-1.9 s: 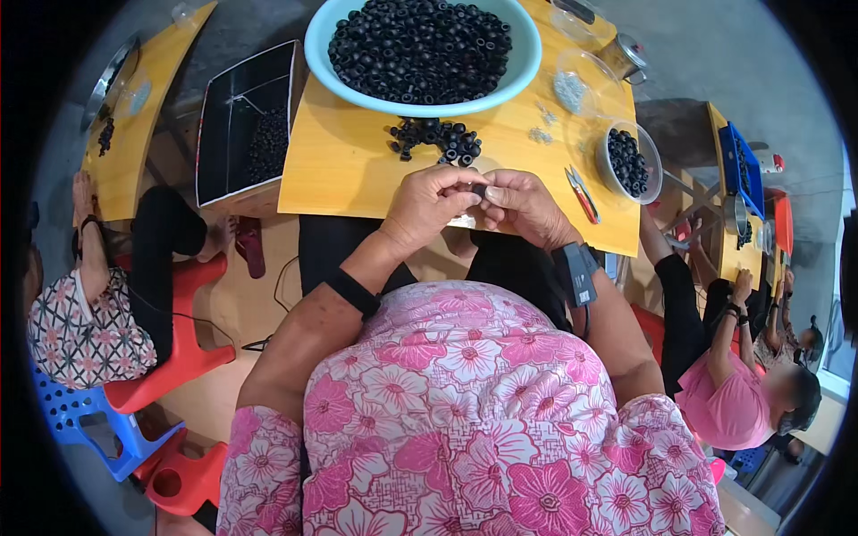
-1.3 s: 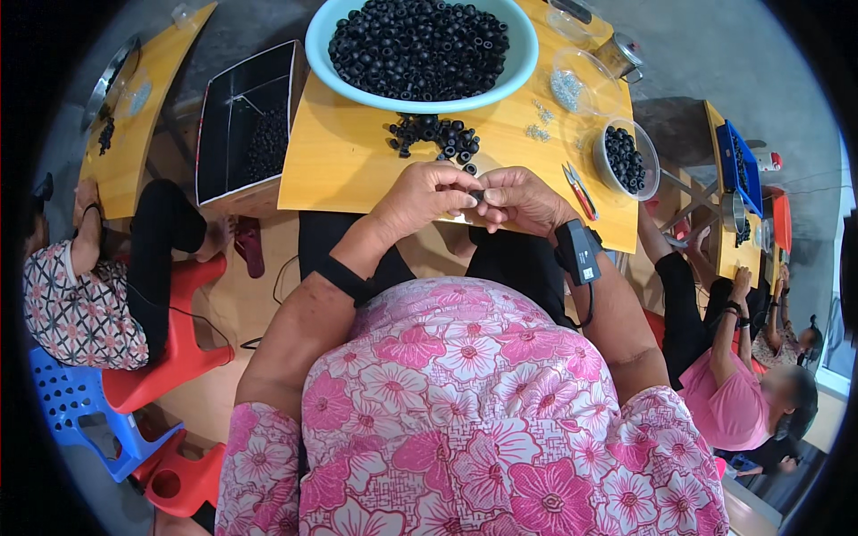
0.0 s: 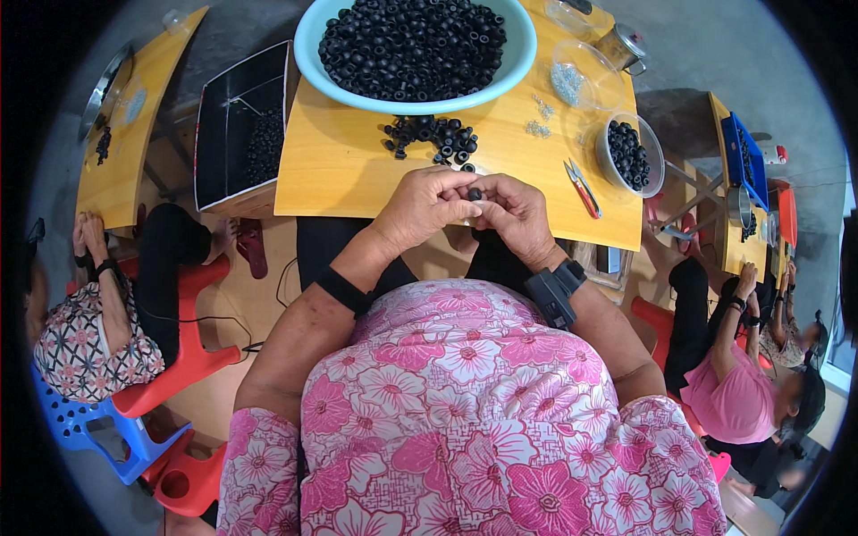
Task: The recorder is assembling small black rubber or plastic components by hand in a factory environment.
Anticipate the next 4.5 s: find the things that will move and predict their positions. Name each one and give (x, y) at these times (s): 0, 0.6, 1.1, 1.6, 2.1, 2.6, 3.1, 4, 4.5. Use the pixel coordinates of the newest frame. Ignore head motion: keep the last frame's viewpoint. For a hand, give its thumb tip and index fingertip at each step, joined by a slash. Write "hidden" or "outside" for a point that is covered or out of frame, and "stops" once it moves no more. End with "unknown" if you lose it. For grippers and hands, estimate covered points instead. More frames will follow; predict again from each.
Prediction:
small black plastic cap: (475, 193) (474, 187) (477, 191) (476, 181) (489, 178) (502, 176) (496, 181) (493, 181) (482, 182)
left hand: (473, 211)/(480, 182) (476, 204)/(480, 180) (467, 196)/(471, 186) stops
right hand: (477, 205)/(471, 191) (478, 195)/(471, 187) (483, 189)/(472, 196) (483, 184)/(473, 185) (496, 181)/(483, 179) (511, 171)/(494, 172) (503, 180)/(493, 172) (497, 183)/(491, 177) (489, 181)/(480, 180)

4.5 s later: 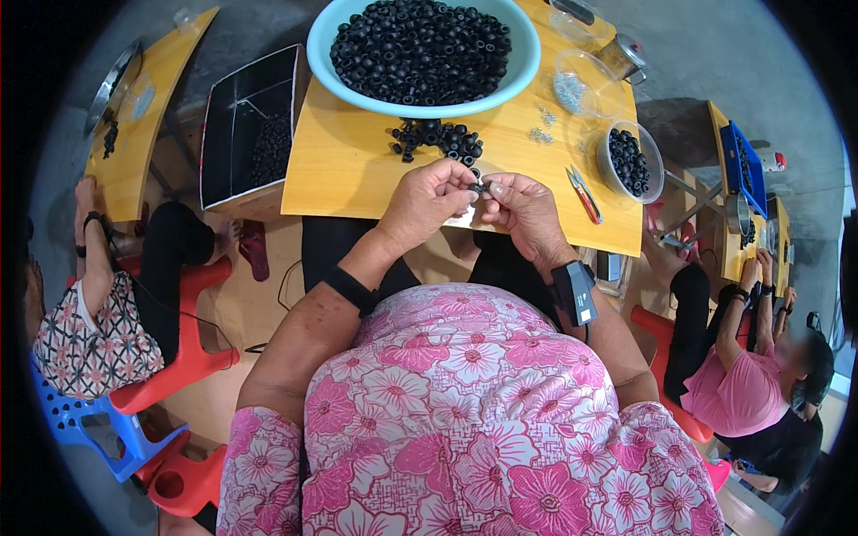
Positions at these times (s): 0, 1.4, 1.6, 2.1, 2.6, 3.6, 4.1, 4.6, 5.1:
left hand: (469, 196)/(473, 186) (473, 196)/(474, 187) (472, 197)/(473, 188) (469, 195)/(471, 188) (467, 194)/(471, 187) (470, 196)/(473, 187) (466, 196)/(472, 188) (469, 198)/(476, 186) (474, 208)/(483, 172)
right hand: (493, 185)/(484, 184) (492, 189)/(485, 187) (491, 188)/(484, 186) (485, 191)/(480, 189) (490, 186)/(480, 189) (487, 184)/(480, 187) (487, 185)/(473, 187) (487, 187)/(472, 194) (479, 200)/(473, 190)

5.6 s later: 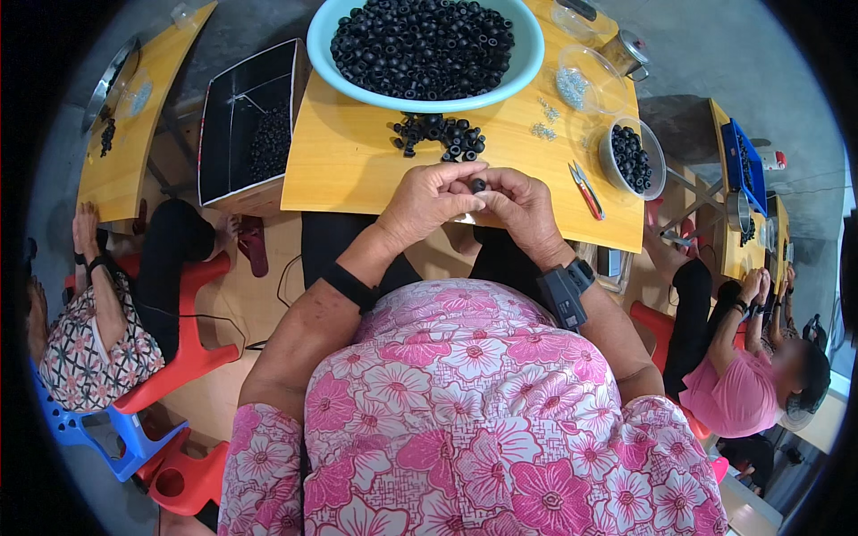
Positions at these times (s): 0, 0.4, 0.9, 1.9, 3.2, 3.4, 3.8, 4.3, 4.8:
small black plastic insert: hidden hidden hidden hidden (482, 157) (487, 159) (481, 186) (479, 193) (481, 194)
left hand: (477, 204)/(486, 169) (478, 198)/(484, 170) (480, 199)/(485, 174) (482, 185)/(486, 164) (470, 203)/(475, 196) (471, 202)/(476, 193) (475, 195)/(482, 179) (476, 200)/(475, 193) (478, 201)/(477, 195)
right hand: (481, 197)/(473, 184) (483, 193)/(474, 180) (483, 193)/(473, 185) (486, 183)/(477, 177) (487, 166)/(485, 151) (490, 167)/(491, 155) (485, 190)/(483, 193) (545, 155)/(546, 152) (559, 147)/(559, 143)

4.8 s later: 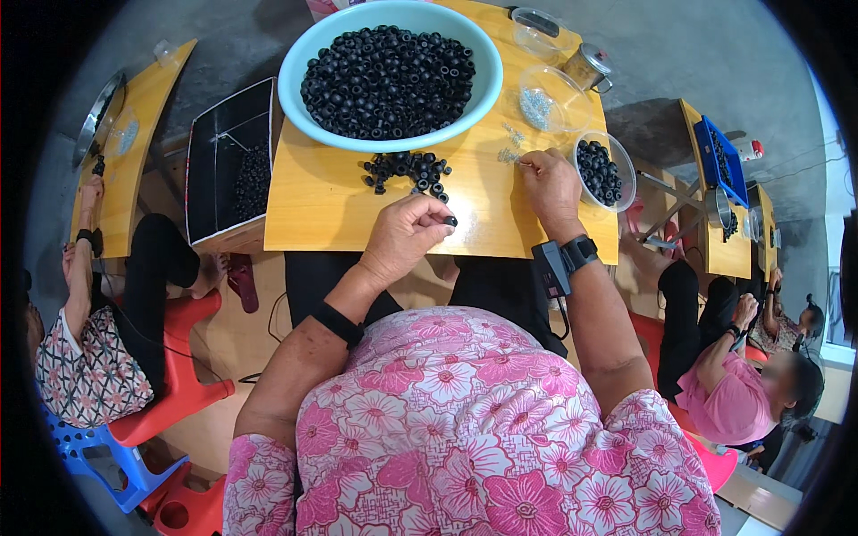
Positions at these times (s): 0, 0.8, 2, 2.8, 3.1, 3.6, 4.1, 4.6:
small black plastic cap: hidden hidden hidden hidden hidden (450, 171) (471, 199) (459, 213)
tiny metal spring: hidden (504, 180) (452, 204) (445, 205) hidden hidden hidden hidden
right hand: (527, 168)/(527, 164) (517, 184)/(515, 183) (465, 208)/(458, 196) (457, 219)/(452, 206) (472, 185)/(467, 175) (453, 177)/(455, 168) (463, 206)/(466, 200) (459, 218)/(458, 210)

